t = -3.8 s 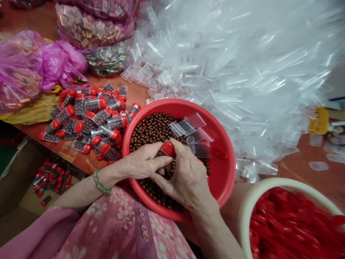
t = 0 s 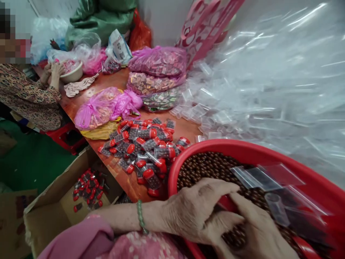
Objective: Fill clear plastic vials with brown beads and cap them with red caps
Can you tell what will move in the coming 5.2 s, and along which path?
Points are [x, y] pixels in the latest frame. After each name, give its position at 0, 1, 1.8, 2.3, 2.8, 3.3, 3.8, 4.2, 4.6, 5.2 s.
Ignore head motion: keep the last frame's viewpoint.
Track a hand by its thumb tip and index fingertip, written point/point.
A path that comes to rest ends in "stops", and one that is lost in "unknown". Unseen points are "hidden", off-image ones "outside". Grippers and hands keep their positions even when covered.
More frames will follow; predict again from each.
clear plastic vial: [244, 177] [253, 169] [236, 178] [221, 199] [222, 192] [226, 191] [224, 188] [219, 194] [217, 182] [215, 183]
red cap: [305, 247] [305, 247] [305, 247] [305, 247] [305, 247] [305, 247] [305, 247] [305, 247] [305, 247] [333, 254]
left hand: [240, 223]/[241, 191] [145, 109]/[137, 100] [205, 185]/[216, 177] [200, 195]/[218, 188] [229, 198]/[238, 199] [239, 207]/[241, 201] [238, 204]/[238, 198] [232, 209]/[232, 205] [232, 197]/[229, 189] [232, 198]/[226, 188]
right hand: [209, 217]/[229, 188] [255, 178]/[252, 175] [231, 167]/[239, 174] [210, 184]/[227, 195] [219, 191]/[220, 197] [215, 201]/[212, 197] [246, 202]/[240, 196] [239, 205]/[246, 208] [231, 216]/[239, 219] [341, 242]/[322, 239]

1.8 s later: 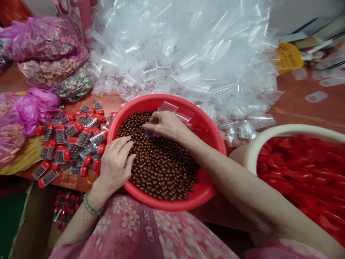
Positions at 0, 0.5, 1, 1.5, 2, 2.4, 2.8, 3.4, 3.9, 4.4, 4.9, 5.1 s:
clear plastic vial: [149, 132] [147, 154] [141, 152] [140, 152] [138, 151] [139, 156] [136, 148] [136, 149] [141, 154] [153, 166] [159, 172] [166, 179]
red cap: [193, 151] [193, 151] [193, 151] [193, 151] [193, 151] [193, 151] [193, 151] [195, 146] [192, 142] [173, 161] [180, 169] [182, 176]
left hand: [132, 154]/[135, 142] [134, 162]/[141, 149] [144, 155]/[148, 151] [149, 158]/[149, 152] [148, 157]/[147, 152] [148, 162]/[148, 158] [145, 153]/[143, 147] [146, 153]/[143, 146] [151, 157]/[149, 152] [168, 172]/[161, 166] [171, 179]/[166, 173] [175, 185]/[174, 184]
right hand: [143, 126]/[150, 127] [137, 148]/[148, 148] [138, 153]/[144, 155] [146, 158]/[144, 155] [152, 151]/[149, 148] [144, 161]/[147, 160] [150, 167]/[153, 166] [194, 137]/[190, 140] [188, 147]/[182, 142] [179, 154]/[176, 147] [184, 162]/[177, 155] [181, 174]/[173, 166]

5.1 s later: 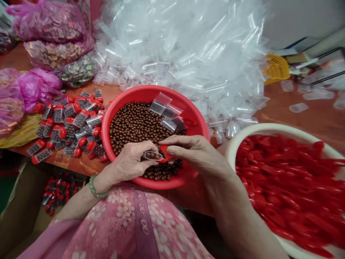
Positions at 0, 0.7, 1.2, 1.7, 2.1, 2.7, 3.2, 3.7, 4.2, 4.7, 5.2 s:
clear plastic vial: [151, 155] [149, 152] [145, 147] [141, 144] [142, 145] [146, 149] [144, 148] [138, 144] [137, 146] [136, 141] [136, 145]
red cap: [165, 153] [158, 150] [166, 136] [143, 136] [146, 138] [147, 142] [144, 141] [138, 137] [136, 139] [134, 134] [133, 131]
left hand: [159, 161]/[158, 160] [158, 162]/[151, 154] [158, 156]/[153, 150] [163, 154]/[150, 154] [161, 151]/[153, 150] [157, 155]/[154, 156] [155, 154]/[154, 153] [152, 148]/[145, 156] [150, 150]/[144, 159] [148, 142]/[146, 149] [134, 118]/[149, 146]
right hand: [164, 149]/[159, 145] [156, 159]/[151, 147] [164, 138]/[173, 133] [145, 138]/[152, 138] [148, 141]/[150, 136] [150, 145]/[151, 140] [150, 145]/[149, 141] [134, 154]/[137, 130] [133, 156]/[136, 132] [132, 153]/[135, 126] [131, 151]/[132, 123]

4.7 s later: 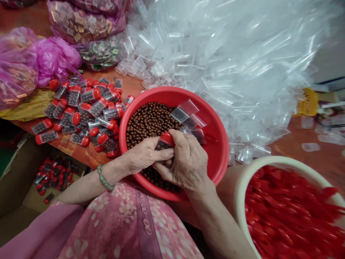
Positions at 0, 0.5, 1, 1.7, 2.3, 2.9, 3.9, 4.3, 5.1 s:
clear plastic vial: [162, 146] [163, 151] [174, 154] hidden hidden hidden hidden hidden hidden
clear plastic vial: [187, 132] hidden hidden [189, 129] [184, 132] [163, 141] [149, 127] [154, 136] [156, 135]
left hand: [185, 153]/[171, 157] [171, 121]/[176, 155] [176, 129]/[170, 157] [79, 83]/[69, 70] [132, 121]/[133, 110] [142, 131]/[149, 123] [161, 134]/[162, 126] [167, 145]/[167, 136] [172, 142]/[172, 135]
right hand: [151, 156]/[166, 129] [151, 154]/[166, 126] [153, 159]/[180, 128] [189, 131]/[187, 126] [181, 134]/[181, 129] [172, 144]/[161, 143] [158, 147]/[153, 139] [198, 145]/[194, 145] [218, 133]/[219, 130]

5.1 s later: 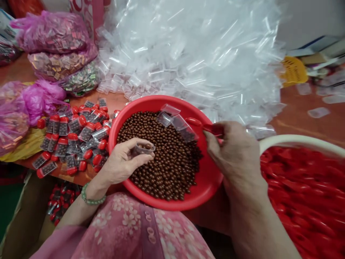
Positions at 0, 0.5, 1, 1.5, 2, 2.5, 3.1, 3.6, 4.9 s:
clear plastic vial: [143, 149] [141, 151] [141, 150] [140, 153] [145, 154] [146, 154] [144, 155] [140, 153] [137, 159]
red cap: [213, 129] [170, 153] [166, 149] [159, 158] [162, 146] [171, 149] [150, 147] [144, 145] [138, 148]
left hand: [155, 157]/[155, 149] [152, 156]/[151, 148] [156, 157]/[151, 150] [156, 161]/[152, 154] [159, 162]/[158, 159] [159, 161]/[157, 158] [163, 163]/[154, 163] [156, 157]/[151, 165] [136, 137]/[140, 153]
right hand: [204, 132]/[205, 129] [170, 154]/[172, 149] [165, 149]/[169, 144] [155, 165]/[149, 154] [160, 150]/[168, 144] [166, 153]/[171, 147] [150, 150]/[149, 141] [133, 169]/[141, 139] [131, 167]/[129, 141]

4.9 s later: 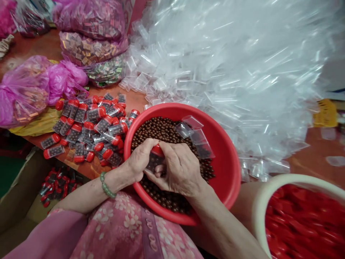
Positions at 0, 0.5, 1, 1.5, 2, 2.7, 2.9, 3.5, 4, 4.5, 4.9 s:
clear plastic vial: [155, 161] [127, 143] hidden hidden hidden hidden hidden hidden hidden hidden hidden
red cap: [158, 150] [132, 132] hidden hidden hidden hidden hidden hidden hidden hidden hidden
clear plastic vial: [198, 138] [198, 138] [198, 138] [200, 134] [177, 146] [164, 165] [168, 167] [165, 148] [167, 156] stops
left hand: [156, 139]/[158, 156] [125, 123]/[137, 144] [86, 105]/[80, 96] [78, 108]/[76, 101] [96, 129]/[91, 117] [156, 175]/[163, 155] [164, 170]/[172, 155] [175, 156]/[177, 147] [182, 174]/[180, 153] [178, 179]/[179, 156] [175, 180]/[176, 153]
right hand: [146, 168]/[153, 141] [148, 163]/[160, 136] [190, 143]/[190, 141] [195, 138]/[198, 128] [177, 142]/[182, 139] [161, 160]/[167, 162] [161, 159]/[163, 162] [169, 153]/[164, 156] [181, 155]/[175, 153] [180, 161]/[178, 148] [182, 162]/[179, 151]

